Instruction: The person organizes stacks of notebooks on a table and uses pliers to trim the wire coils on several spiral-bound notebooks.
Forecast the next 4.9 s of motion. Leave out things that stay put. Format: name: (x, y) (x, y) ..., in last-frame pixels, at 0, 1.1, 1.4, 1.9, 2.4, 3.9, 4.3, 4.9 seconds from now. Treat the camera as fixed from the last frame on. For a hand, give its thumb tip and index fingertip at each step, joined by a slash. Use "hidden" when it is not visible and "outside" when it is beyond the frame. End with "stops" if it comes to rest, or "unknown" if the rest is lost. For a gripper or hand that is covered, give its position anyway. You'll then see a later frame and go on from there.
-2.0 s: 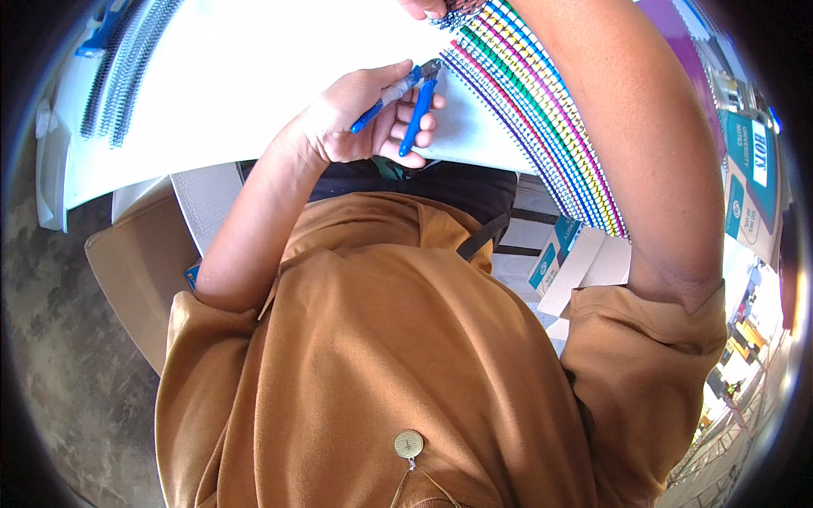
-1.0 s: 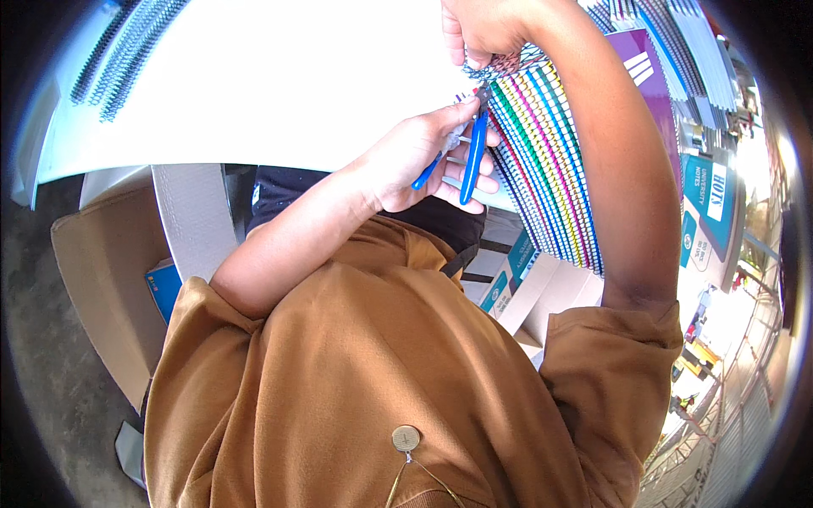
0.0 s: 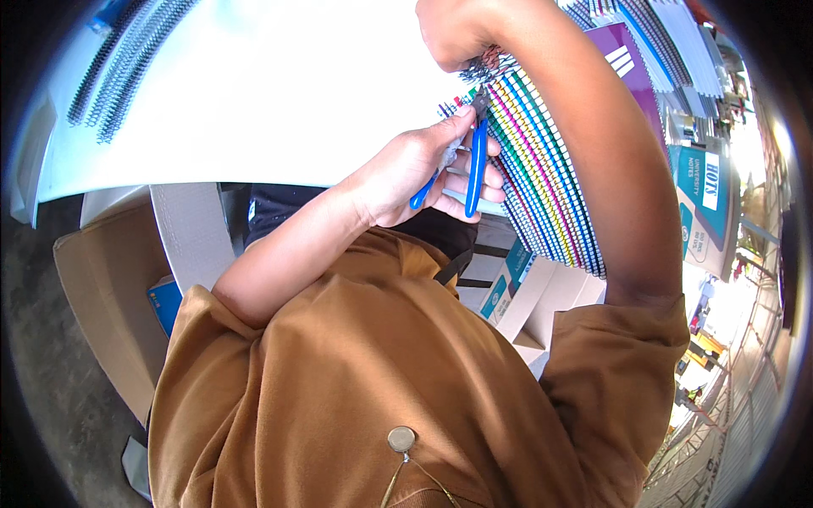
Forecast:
blue-handled cutting pliers: (465, 145) (474, 142) (479, 143) (487, 141) (503, 136) (537, 119) (314, 58) (267, 74)
bunch of black wire coil offcuts: (485, 63) (492, 60) (504, 57) (481, 44) (476, 42) (459, 35) outside hidden
left hand: (466, 105)/(499, 155) (468, 106)/(492, 154) (471, 95)/(505, 148) (472, 88)/(507, 145) (472, 83)/(514, 145) (480, 54)/(529, 124) (308, 67)/(286, 44) outside
right hand: (458, 60)/(465, 53) (480, 64)/(458, 61) (490, 66)/(469, 57) (486, 59)/(468, 43) (481, 59)/(456, 40) (449, 35)/(435, 21) unknown

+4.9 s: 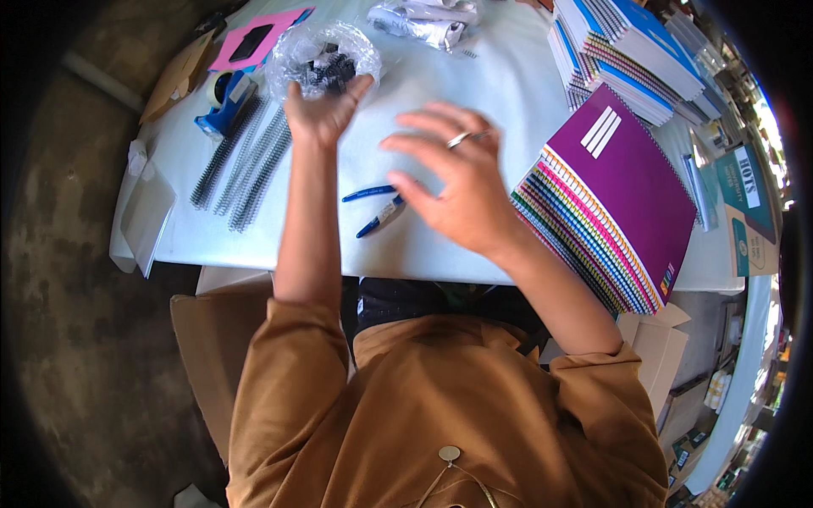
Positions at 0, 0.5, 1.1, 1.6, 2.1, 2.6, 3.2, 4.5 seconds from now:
blue-handled cutting pliers: (384, 203) (417, 189) (543, 184) (540, 187) (546, 168) (555, 172) (547, 184) (512, 208)
left hand: (302, 87)/(344, 78) (399, 214)/(378, 189) (507, 183)/(554, 206) (504, 184)/(541, 219) (515, 196)/(510, 202) (510, 180)/(533, 210) (504, 186)/(536, 215) (501, 207)/(521, 224)
right hand: (403, 179)/(395, 152) (574, 198)/(583, 174) (574, 189)/(581, 171) (574, 190)/(582, 172) (574, 191)/(582, 172) (573, 189)/(582, 171) (566, 203)/(580, 169) (563, 212)/(583, 162)

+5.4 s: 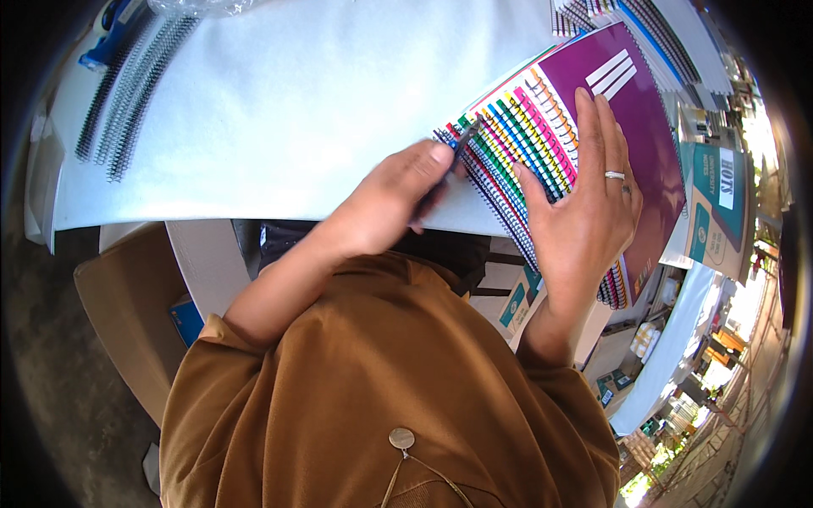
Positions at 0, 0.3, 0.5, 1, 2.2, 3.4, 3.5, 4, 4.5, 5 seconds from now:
blue-handled cutting pliers: (452, 155) (436, 175) (446, 146) (442, 146) (280, 95) (266, 105) (266, 105) (266, 105) (266, 105) (297, 97)
stack of spiral notebooks with purple top cover: (572, 155) (572, 155) (572, 155) (572, 155) (572, 155) (521, 115) (514, 110) (542, 109) (548, 121) (545, 134)
left hand: (441, 143)/(459, 165) (432, 137)/(467, 178) (450, 159)/(435, 157) (443, 160)/(426, 150) (294, 114)/(263, 79) outside/(366, 2) (378, 119)/(384, 103) (443, 60)/(461, 32) (445, 19)/(468, 47) (301, 118)/(275, 86)
right hand: (528, 168)/(579, 95) (522, 171)/(574, 90) (517, 171)/(572, 87) (517, 174)/(567, 83) (704, 187)/(728, 154) (636, 214)/(618, 173) (627, 171)/(607, 140) (579, 230)/(568, 195) (599, 231)/(588, 193) (410, 75)/(425, 8)

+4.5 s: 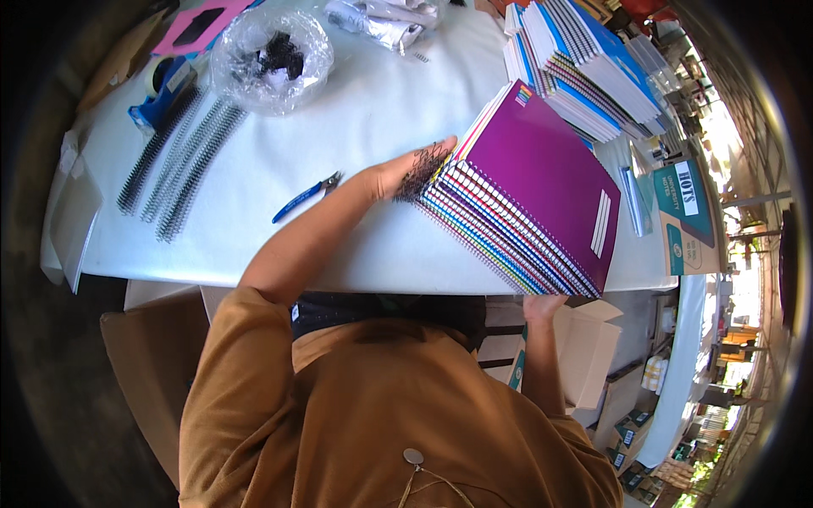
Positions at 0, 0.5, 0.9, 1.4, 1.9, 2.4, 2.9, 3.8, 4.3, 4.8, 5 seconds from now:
blue-handled cutting pliers: (309, 196) (335, 193) (420, 241) (437, 232) (436, 230) (444, 227) (438, 230) (440, 232) (442, 229) (443, 227) (450, 234)
left hand: (444, 132)/(458, 150) (341, 210)/(320, 182) (407, 220)/(447, 225) (424, 212)/(471, 231) (426, 206)/(468, 229) (431, 199)/(463, 236) (426, 197)/(462, 231) (424, 198)/(467, 233) (420, 186)/(462, 228) (418, 188)/(470, 227) (431, 193)/(477, 239)
right hand: (576, 273)/(562, 247) (435, 179)/(439, 133) (427, 176)/(430, 168) (421, 172)/(431, 161) (420, 170)/(426, 161) (421, 169)/(425, 159) (423, 167)/(429, 156) (420, 163)/(426, 152) (417, 164)/(423, 153) (408, 162)/(411, 152) (407, 154)/(406, 148)

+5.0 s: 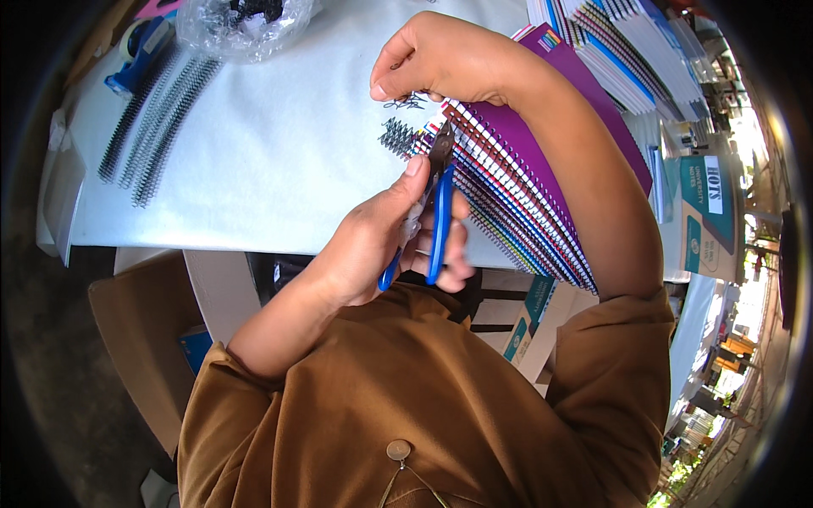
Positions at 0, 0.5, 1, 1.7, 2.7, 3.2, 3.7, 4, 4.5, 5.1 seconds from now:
blue-handled cutting pliers: (429, 201) (427, 181) (425, 186) (413, 196) (413, 196) (415, 196) (413, 198) (414, 164) (407, 193) (258, 156)
bunch of black wire coil offcuts: (406, 99) (403, 99) (397, 61) (463, 18) (456, 23) (456, 26) (453, 28) (451, 30) (399, 38) (275, 83)
left hand: (403, 149)/(465, 209) (400, 118)/(472, 173) (391, 131)/(474, 186) (386, 142)/(459, 197) (393, 153)/(436, 197) (410, 163)/(437, 191) (394, 159)/(442, 203) (424, 173)/(407, 183) (399, 163)/(422, 194) (223, 122)/(263, 89)
right hand: (379, 99)/(382, 92) (371, 95)/(378, 89) (363, 49)/(366, 53) outside outside outside unknown

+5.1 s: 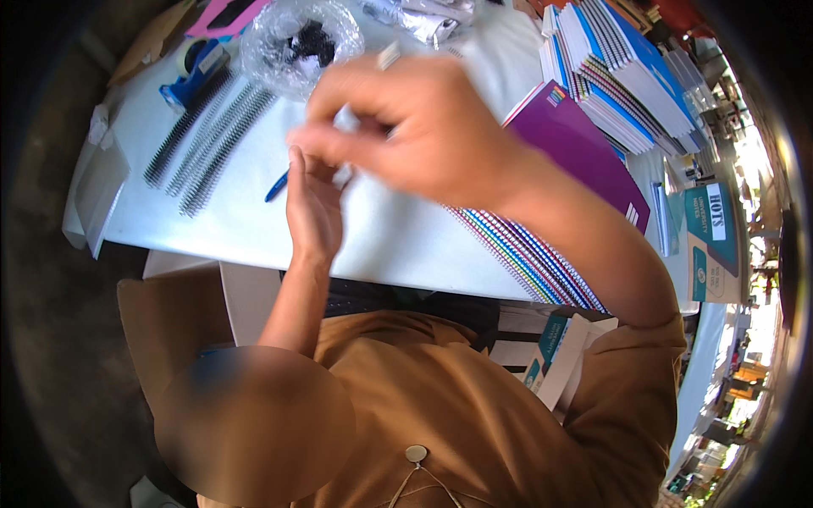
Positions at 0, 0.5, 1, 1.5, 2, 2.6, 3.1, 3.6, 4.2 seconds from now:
stack of spiral notebooks with purple top cover: (553, 190) (553, 190) (593, 206) (598, 255) stops
bundle of spiral notebooks with blue and purple outer covers: hidden hidden hidden (610, 196) (709, 157) (612, 168) (660, 151) (665, 49) (651, 28)
bunch of black wire coil offcuts: (371, 127) (302, 39) hidden hidden hidden hidden hidden hidden hidden
left hand: (291, 150)/(324, 127) (275, 20)/(302, 29) (514, 227)/(573, 207) (556, 276)/(607, 243) (671, 144)/(629, 48) (550, 184)/(523, 121) (607, 130)/(564, 57) (527, 102)/(525, 49) (323, 188)/(296, 149)
right hand: (301, 153)/(329, 131) (452, 28)/(447, 3) (640, 179)/(613, 175) (665, 142)/(651, 156) unknown

